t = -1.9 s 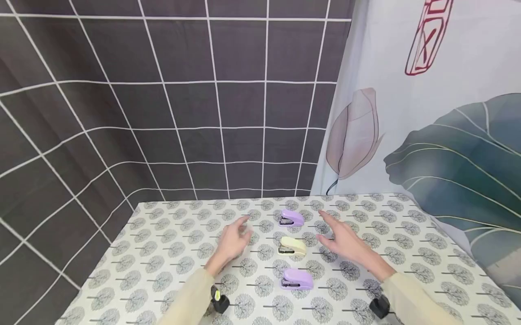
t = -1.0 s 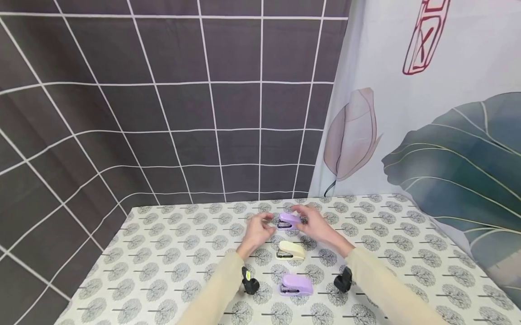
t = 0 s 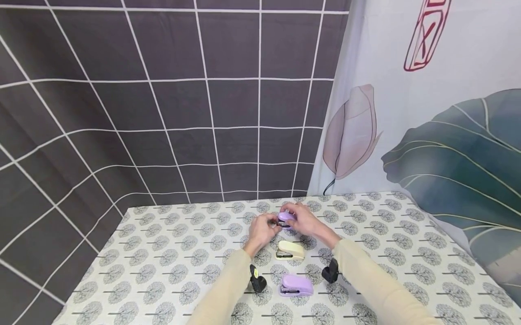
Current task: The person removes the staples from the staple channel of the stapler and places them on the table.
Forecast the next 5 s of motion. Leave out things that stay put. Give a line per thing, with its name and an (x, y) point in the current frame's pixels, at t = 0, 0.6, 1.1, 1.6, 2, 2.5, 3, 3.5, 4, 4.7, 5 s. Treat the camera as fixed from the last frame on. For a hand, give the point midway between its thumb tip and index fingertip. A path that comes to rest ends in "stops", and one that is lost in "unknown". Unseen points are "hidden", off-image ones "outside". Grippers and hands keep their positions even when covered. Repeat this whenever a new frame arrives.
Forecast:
purple mini stapler: (286, 219) (289, 220) (295, 221) (297, 222) (299, 223) (300, 222) (299, 222) (294, 224) (288, 224) (285, 224) (312, 216)
right hand: (288, 220) (292, 217) (302, 215) (308, 216) (313, 217) (317, 220) (319, 216) (303, 214) (294, 223) (291, 228) (290, 228)

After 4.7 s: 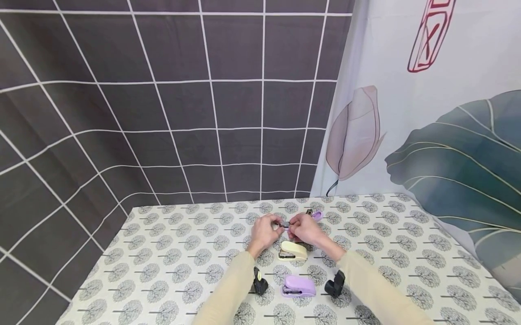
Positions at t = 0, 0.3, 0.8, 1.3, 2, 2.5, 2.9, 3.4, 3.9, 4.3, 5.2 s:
purple mini stapler: (287, 225) (315, 217) (316, 216) (316, 216) (316, 216) (316, 216) (317, 215) (290, 226) (300, 224) stops
strip of silver staples: hidden hidden hidden (288, 223) (290, 220) (290, 220) (294, 217) (303, 211) (316, 207) (328, 206) (340, 214)
right hand: (294, 228) (292, 229) (292, 228) (290, 226) (291, 224) (291, 224) (293, 221) (301, 215) (313, 209) (324, 207) (338, 216)

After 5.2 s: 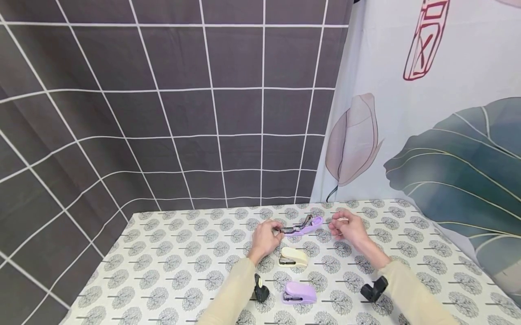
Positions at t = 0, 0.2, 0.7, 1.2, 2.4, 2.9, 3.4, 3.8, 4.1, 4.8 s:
strip of silver staples: (340, 219) (341, 223) (338, 228) (335, 229) hidden hidden hidden hidden hidden hidden
left hand: (287, 233) (287, 232) (287, 233) (287, 233) (281, 234) (285, 260) stops
right hand: (338, 221) (337, 226) (335, 231) (334, 233) (322, 240) (289, 255) (289, 255) (290, 256) (298, 252) (307, 249)

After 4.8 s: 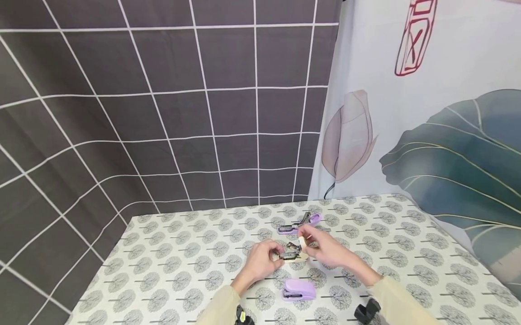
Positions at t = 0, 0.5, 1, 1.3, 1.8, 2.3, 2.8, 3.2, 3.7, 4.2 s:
right hand: (305, 246) (310, 247) (318, 249) (322, 250) (325, 248) (332, 232) (313, 239) (305, 247) (295, 256) (294, 260)

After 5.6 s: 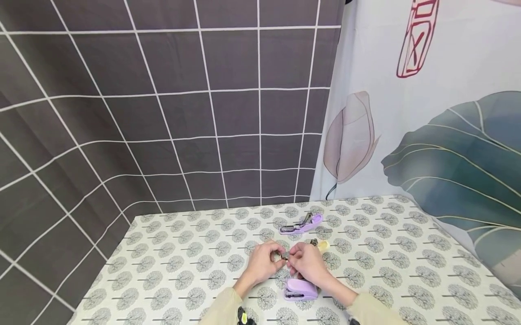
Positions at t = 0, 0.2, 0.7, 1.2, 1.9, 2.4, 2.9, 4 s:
cream mini stapler: (321, 246) (322, 246) (322, 246) (323, 247) (293, 257) (302, 255) (307, 253) (307, 253)
strip of silver staples: hidden hidden (292, 253) (296, 250) (303, 244) (322, 237) (340, 234) (349, 249)
right hand: (292, 259) (292, 259) (291, 258) (294, 256) (302, 249) (317, 241) (333, 237) (345, 254)

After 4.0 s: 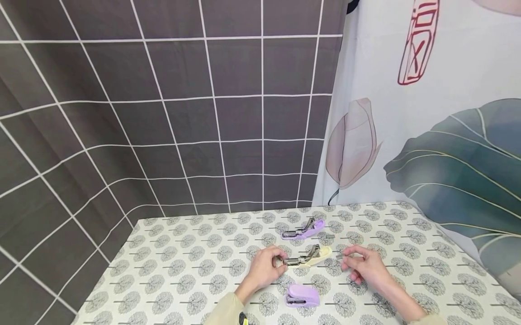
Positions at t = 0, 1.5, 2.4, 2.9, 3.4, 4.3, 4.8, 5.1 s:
left hand: (291, 266) (290, 265) (291, 265) (280, 262) (294, 297) (297, 305) stops
right hand: (347, 260) (347, 269) (349, 259) (325, 272) (305, 290) (297, 296) stops

